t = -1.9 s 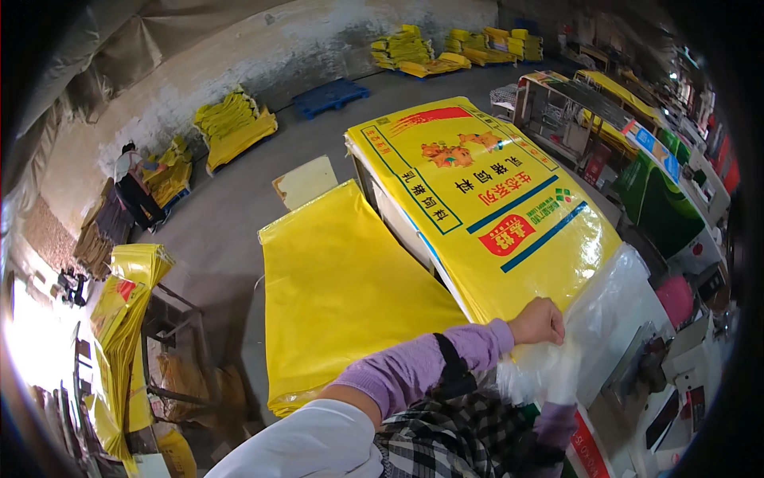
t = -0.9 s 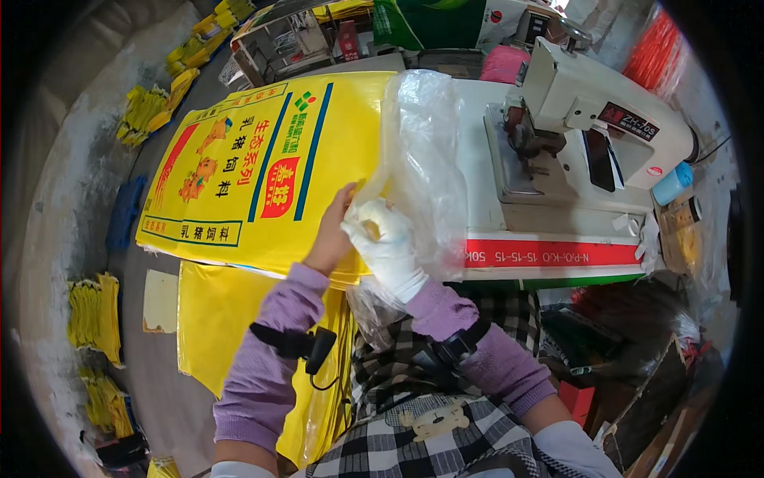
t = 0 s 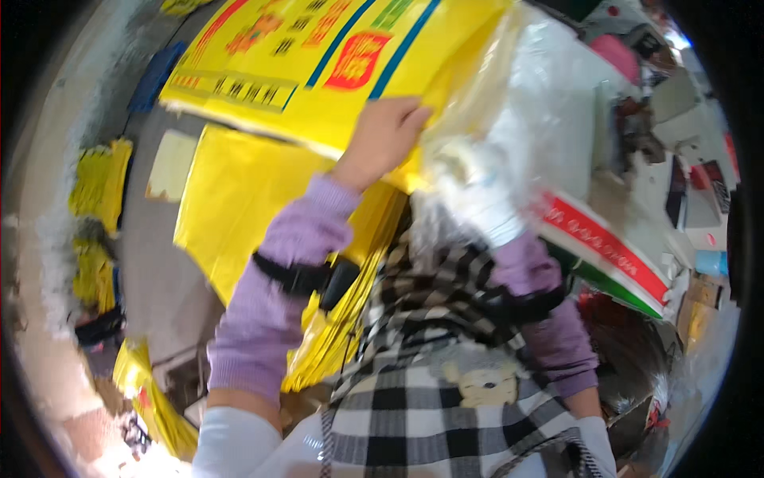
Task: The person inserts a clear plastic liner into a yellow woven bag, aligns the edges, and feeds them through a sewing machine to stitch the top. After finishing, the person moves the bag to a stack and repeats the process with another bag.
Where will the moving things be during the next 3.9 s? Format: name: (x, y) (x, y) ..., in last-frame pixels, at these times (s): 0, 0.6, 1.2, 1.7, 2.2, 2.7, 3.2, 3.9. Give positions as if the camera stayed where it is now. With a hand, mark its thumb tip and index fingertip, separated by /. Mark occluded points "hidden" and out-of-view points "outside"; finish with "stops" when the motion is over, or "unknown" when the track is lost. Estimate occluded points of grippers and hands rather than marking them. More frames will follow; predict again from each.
yellow printed woven bag: (334, 60) (343, 18) (350, 54) (320, 73) (277, 75) (505, 124) (517, 110) (501, 72)
clear plastic liner: (483, 102) (501, 94) (493, 137) (428, 152) (245, 258) (564, 235) (562, 224) (520, 169)
left hand: (427, 117)/(409, 127) (410, 140)/(380, 147) (244, 266)/(256, 250) (220, 261)/(204, 266) (208, 101)/(212, 95) (591, 100)/(599, 108) (605, 115)/(606, 112) (426, 242)/(435, 220)
right hand: (437, 167)/(434, 151) (432, 169)/(431, 150) (578, 113)/(589, 103) (515, 89)/(519, 88) (314, 242)/(329, 247) (564, 345)/(574, 330) (534, 315)/(538, 301) (597, 201)/(598, 189)

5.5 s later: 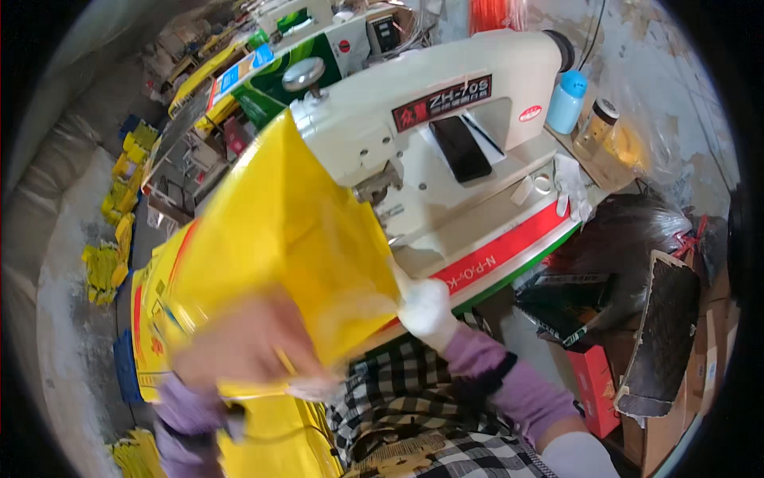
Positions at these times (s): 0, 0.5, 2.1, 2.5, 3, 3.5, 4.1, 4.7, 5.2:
yellow printed woven bag: (281, 251) (297, 292) (240, 238) (291, 287) (204, 298) (224, 335) (253, 321) (246, 323) (257, 317)
clear plastic liner: hidden (353, 320) hidden hidden hidden (361, 304) (367, 281) (365, 277) (379, 272)
left hand: (340, 380)/(313, 366) (325, 333)/(324, 330) (359, 378)/(361, 371) (196, 200)/(203, 193) (90, 363)/(84, 349) (365, 229)/(355, 198) (364, 230)/(360, 224) (357, 221)/(357, 216) (366, 214)/(360, 213)
right hand: (394, 292)/(392, 260) (435, 380)/(423, 334) (367, 330)/(347, 298) (429, 398)/(422, 370) (349, 436)/(347, 414) (408, 413)/(411, 404) (401, 441)/(392, 428) (406, 434)/(400, 420) (412, 434)/(409, 421)

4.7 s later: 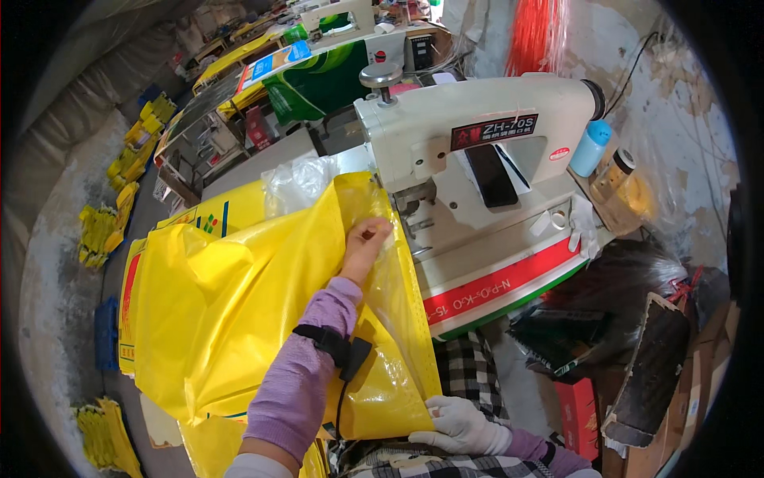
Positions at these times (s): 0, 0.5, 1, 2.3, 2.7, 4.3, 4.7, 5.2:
yellow printed woven bag: (269, 311) (280, 306) (291, 310) (227, 343) (228, 361) (251, 459) (226, 448) (226, 448)
clear plastic liner: (388, 287) (400, 285) (388, 257) hidden hidden hidden hidden hidden
yellow printed woven bag: (221, 215) (221, 215) (221, 215) (221, 215) (221, 215) (221, 215) (221, 215) (188, 301)
clear plastic liner: (298, 183) (298, 183) (298, 183) (298, 183) (298, 183) (298, 183) (298, 183) (288, 252)
left hand: (391, 232)/(391, 227) (398, 227)/(392, 225) (348, 412)/(360, 394) (278, 471)/(283, 474) outside outside (265, 433)/(245, 419) (223, 361)/(228, 367)
right hand: (415, 440)/(410, 426) (421, 440)/(419, 428) (443, 407)/(443, 399) (298, 380)/(283, 377) (349, 337)/(340, 326) (323, 408)/(316, 402) (290, 372)/(260, 349) (281, 341)/(278, 334)

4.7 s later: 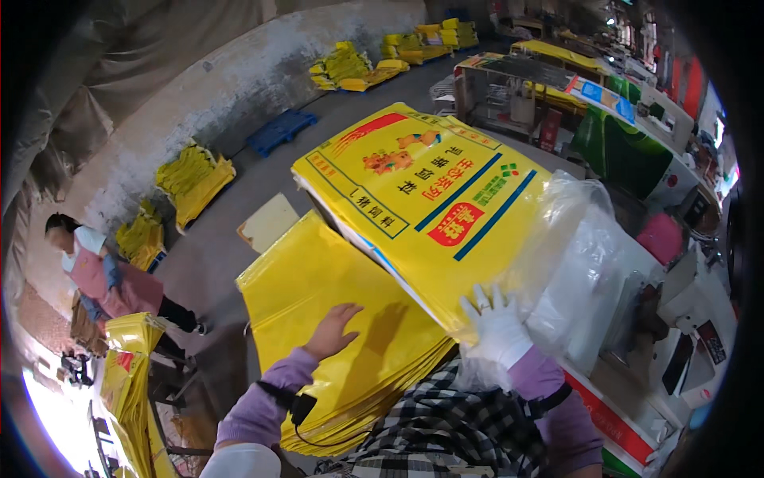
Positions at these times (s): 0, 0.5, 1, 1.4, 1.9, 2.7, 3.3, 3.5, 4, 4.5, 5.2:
yellow printed woven bag: (430, 197) (464, 197) (441, 197) (431, 202) (580, 239) (454, 231) (428, 251) (426, 246) (401, 243) (448, 247) (672, 240)
clear plastic liner: (543, 257) (549, 252) (584, 282) (588, 295) (581, 306) (589, 308) (564, 304) (567, 301) (569, 296) (562, 319) (555, 337)
left hand: (355, 334)/(357, 308) (403, 257)/(398, 264) (442, 304)/(440, 319) (506, 338)/(502, 323) (518, 336)/(521, 339) (551, 369)/(558, 354) (536, 358)/(538, 320) (524, 339)/(524, 334) (526, 327)/(522, 330) (421, 406)/(420, 402) (349, 350)/(359, 344)
right hand: (464, 329)/(467, 291) (478, 300)/(479, 293) (510, 363)/(512, 356) (521, 404)/(531, 392) (550, 361)/(578, 342) (556, 386)/(569, 366) (542, 354)/(541, 354) (547, 346)/(549, 345) (534, 365)/(530, 358) (497, 359)/(495, 338) (613, 316)/(645, 315)

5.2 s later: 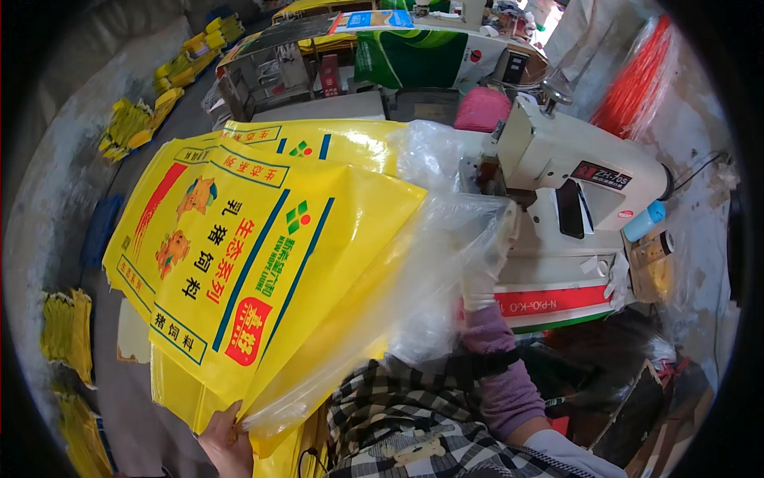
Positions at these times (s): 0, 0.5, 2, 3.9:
yellow printed woven bag: (257, 263) (253, 270) (239, 268) (283, 233)
clear plastic liner: (412, 281) (391, 309) (374, 303) (367, 306)
left hand: (234, 418)/(235, 409) (222, 418)/(216, 410) (330, 353)/(325, 357) (282, 121)/(295, 110)
right hand: (463, 224)/(502, 203) (413, 221)/(409, 218) (328, 395)/(325, 377) (452, 338)/(449, 321)

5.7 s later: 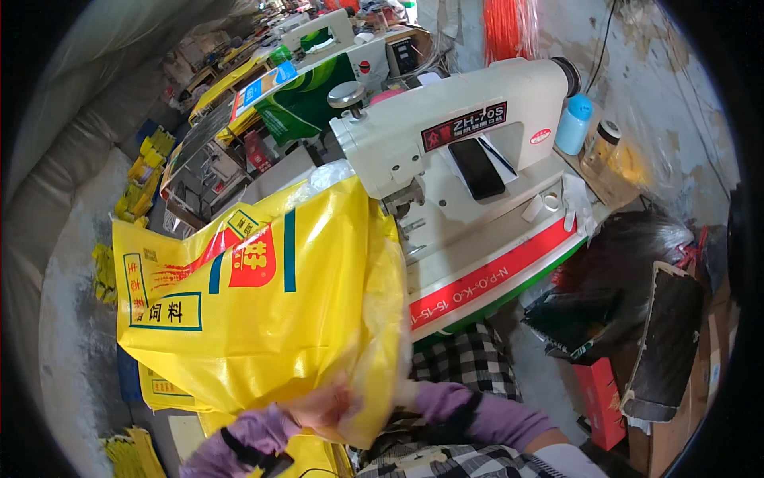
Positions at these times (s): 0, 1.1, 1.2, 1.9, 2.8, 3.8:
yellow printed woven bag: (269, 299) (285, 308) (285, 308) (285, 311) (298, 291) (307, 306)
clear plastic liner: (384, 335) (380, 340) (378, 340) (411, 311) (388, 323) (399, 355)
left hand: (359, 382)/(370, 391) (371, 386)/(380, 391) (363, 378)/(376, 388) (444, 375)/(442, 369) (351, 277)/(325, 261) (381, 372)/(384, 348)
right hand: (365, 329)/(352, 323) (388, 363)/(385, 346) (388, 364)/(386, 346) (425, 403)/(410, 389) (439, 354)/(433, 318) (425, 322)/(418, 313)

